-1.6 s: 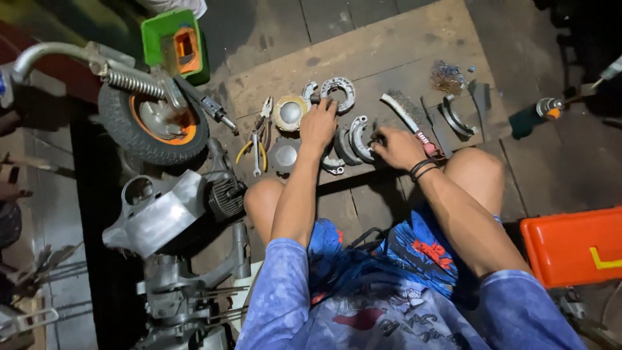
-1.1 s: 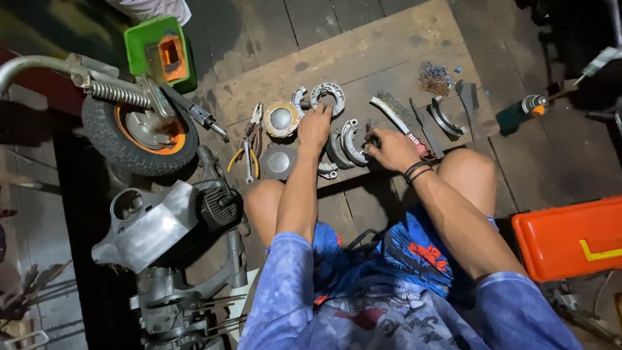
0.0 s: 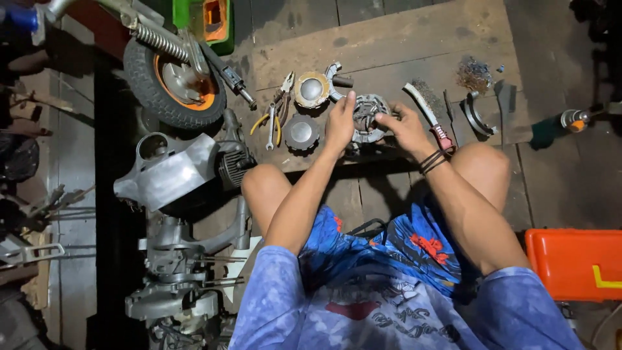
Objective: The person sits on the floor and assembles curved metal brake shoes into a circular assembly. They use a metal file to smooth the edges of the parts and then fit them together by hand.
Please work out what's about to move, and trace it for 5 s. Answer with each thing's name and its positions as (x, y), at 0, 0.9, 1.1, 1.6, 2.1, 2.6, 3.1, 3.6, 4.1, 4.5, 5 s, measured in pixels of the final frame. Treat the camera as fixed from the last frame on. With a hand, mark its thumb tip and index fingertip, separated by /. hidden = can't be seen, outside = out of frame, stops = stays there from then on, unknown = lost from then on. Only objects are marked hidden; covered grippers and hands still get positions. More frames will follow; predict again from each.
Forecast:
small silver brake shoe: (356, 113) (357, 106) (357, 106) (357, 107) (358, 107) (371, 108) (352, 86) (359, 101) (354, 119) (358, 127) (358, 127)
small silver brake shoe: (383, 114) (386, 107) (386, 107) (387, 107) (389, 110) (396, 105) (388, 95) (391, 108) (385, 125) stops
left hand: (358, 92)/(356, 101) (349, 96)/(354, 107) (349, 97)/(355, 106) (349, 93)/(354, 107) (353, 95)/(355, 106) (371, 117)/(364, 103) (366, 124)/(362, 116) (374, 138)/(356, 106) (354, 112)/(349, 105) (357, 110)/(356, 125) (354, 107)/(362, 121)
right hand: (376, 114)/(382, 111) (377, 113)/(388, 105) (378, 114)/(390, 104) (383, 108)/(390, 101) (385, 109)/(394, 101) (397, 114)/(404, 95) (416, 93)/(415, 83) (396, 107)/(400, 98) (387, 101)/(390, 98) (384, 102)/(383, 106) (389, 99)/(387, 107)

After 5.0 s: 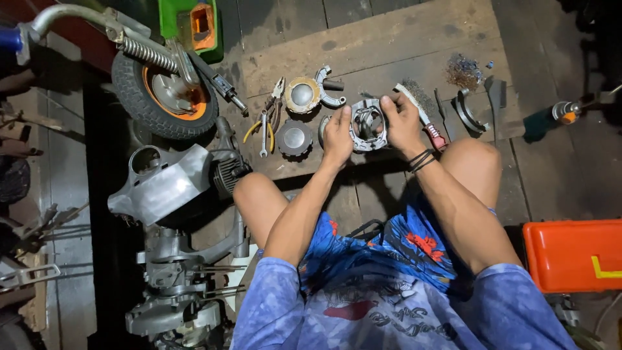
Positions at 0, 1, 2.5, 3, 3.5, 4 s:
small silver brake shoe: (354, 126) (356, 128) (351, 119) (361, 116) (382, 99) (374, 89)
small silver brake shoe: (382, 126) (377, 130) (375, 114) (397, 80) (416, 85) (401, 86)
left hand: (348, 107)/(357, 120) (376, 116)/(367, 116) (348, 98)/(351, 103) (356, 88)/(366, 98) (382, 77)/(394, 77) (376, 72)/(359, 68)
right hand: (384, 97)/(382, 105) (379, 105)/(380, 106) (406, 105)/(419, 93) (400, 87)/(409, 81) (406, 86)/(419, 78) (389, 82)/(398, 85)

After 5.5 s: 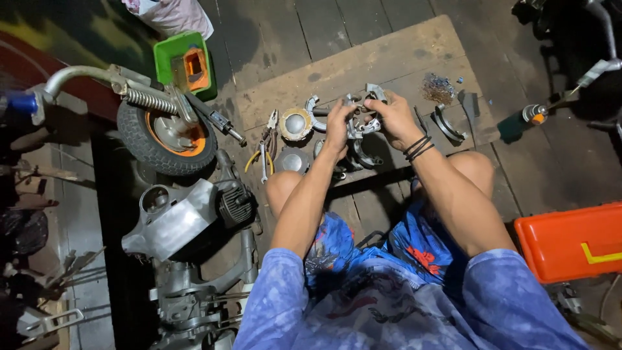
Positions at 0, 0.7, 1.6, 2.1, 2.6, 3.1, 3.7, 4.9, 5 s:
small silver brake shoe: (349, 115) (348, 108) stops
small silver brake shoe: (377, 99) (377, 113) (377, 111) (375, 112) (375, 112) (379, 111) (386, 111) (375, 115) (377, 116)
left hand: (351, 104)/(340, 99) (354, 95)/(355, 95) (357, 94)/(343, 89) (359, 102)/(355, 94) (356, 102)/(350, 97) (356, 99)/(353, 92) (364, 121)/(354, 102) (360, 104)/(342, 103) (360, 104)/(341, 103)
right hand: (366, 99)/(372, 99) (379, 92)/(377, 93) (379, 92)/(375, 97) (378, 95)/(373, 100) (378, 93)/(373, 99) (383, 90)/(376, 90) (386, 88)/(380, 86) (368, 106)/(371, 98) (367, 108)/(373, 97)

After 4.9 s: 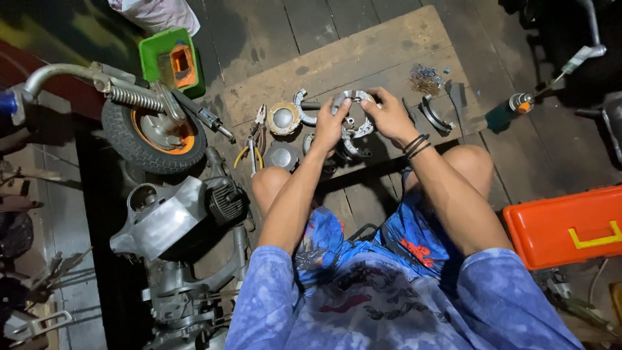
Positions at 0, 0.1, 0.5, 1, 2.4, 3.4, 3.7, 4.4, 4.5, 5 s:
small silver brake shoe: (340, 101) (341, 102) (342, 102) (314, 113) (277, 140) (286, 134) (303, 135) (314, 138) (315, 137) (316, 142)
small silver brake shoe: (368, 111) (369, 112) (368, 114) (340, 117) (300, 142) (308, 134) (325, 137) (350, 139) (353, 138) (323, 141)
large silver brake shoe: hidden hidden hidden hidden (330, 124) (327, 95) stops
large silver brake shoe: hidden hidden hidden hidden (342, 107) (345, 70) stops
dark-lined brake shoe: hidden hidden hidden hidden (355, 110) (356, 79) (358, 90) stops
large grey brake shoe: hidden hidden hidden hidden (368, 102) (370, 72) (369, 85) stops
left hand: (352, 100)/(335, 99) (352, 100)/(334, 99) (356, 99)/(350, 100) (328, 104)/(321, 102) (285, 128)/(280, 128) (294, 123)/(290, 123) (313, 124)/(308, 124) (319, 138)/(311, 136) (319, 138)/(311, 136) (312, 131)/(315, 135)
right hand: (360, 102)/(364, 94) (360, 104)/(366, 93) (365, 100)/(365, 97) (343, 102)/(343, 99) (349, 134)/(347, 117) (347, 103)/(350, 73) (323, 111)/(325, 111) (346, 125)/(361, 124) (349, 124)/(365, 121) (325, 136)/(332, 131)

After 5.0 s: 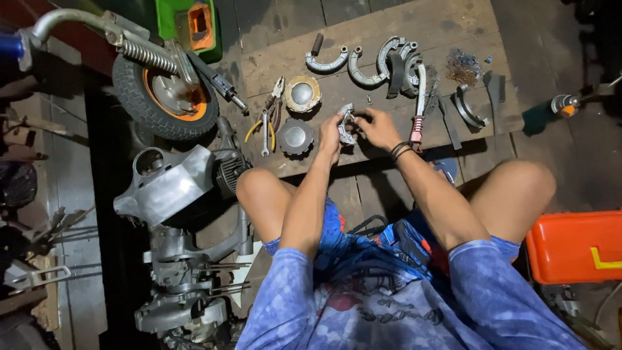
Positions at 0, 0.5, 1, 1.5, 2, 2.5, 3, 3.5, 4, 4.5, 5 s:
small silver brake shoe: (343, 124) (344, 127) (340, 125) (339, 123) (346, 127) (345, 127) (346, 126) (350, 125) (346, 125) (345, 129) (351, 154)
small silver brake shoe: (352, 124) (356, 134) (382, 127) (383, 128) (374, 131) (374, 132) (374, 133) (369, 135) (375, 136) stops
left hand: (340, 113)/(343, 117) (347, 123)/(341, 123) (339, 133)/(335, 122) (337, 134)/(332, 125) (346, 132)/(340, 125) (345, 133)/(339, 126) (345, 132)/(339, 124) (356, 128)/(355, 124) (346, 129)/(343, 126) (342, 126)/(342, 122) (347, 127)/(346, 120)
right hand: (355, 120)/(363, 116) (358, 120)/(363, 120) (387, 109)/(390, 109) (389, 115)/(393, 116) (380, 121)/(383, 122) (382, 119)/(384, 120) (378, 120)/(382, 122) (365, 124)/(369, 124) (379, 105)/(380, 98) (376, 106)/(379, 101) (366, 105)/(369, 101)

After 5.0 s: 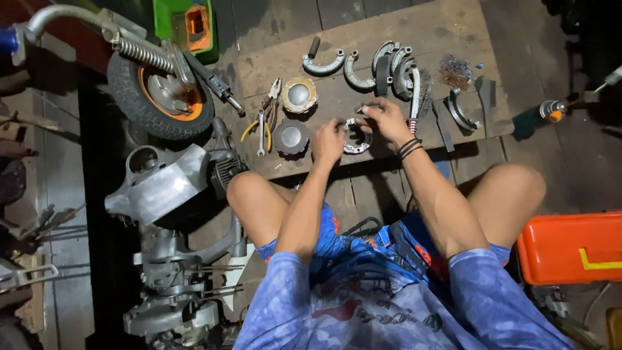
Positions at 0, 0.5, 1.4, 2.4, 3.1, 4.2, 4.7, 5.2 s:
small metal spring: (360, 110) (360, 98) (374, 107) (385, 102) (364, 105) hidden hidden hidden
left hand: (343, 128)/(342, 122) (357, 104)/(352, 106) (367, 108)/(363, 111) (375, 104)/(378, 105) (359, 108)/(357, 105) (342, 134)/(342, 128) (346, 134)/(349, 127) (348, 131)/(346, 129)
right hand: (363, 107)/(365, 103) (368, 91)/(370, 91) (383, 106)/(389, 113) (393, 99)/(398, 109) (373, 105)/(371, 101) (363, 128)/(360, 124) (361, 125)/(360, 124) (361, 127)/(367, 117)

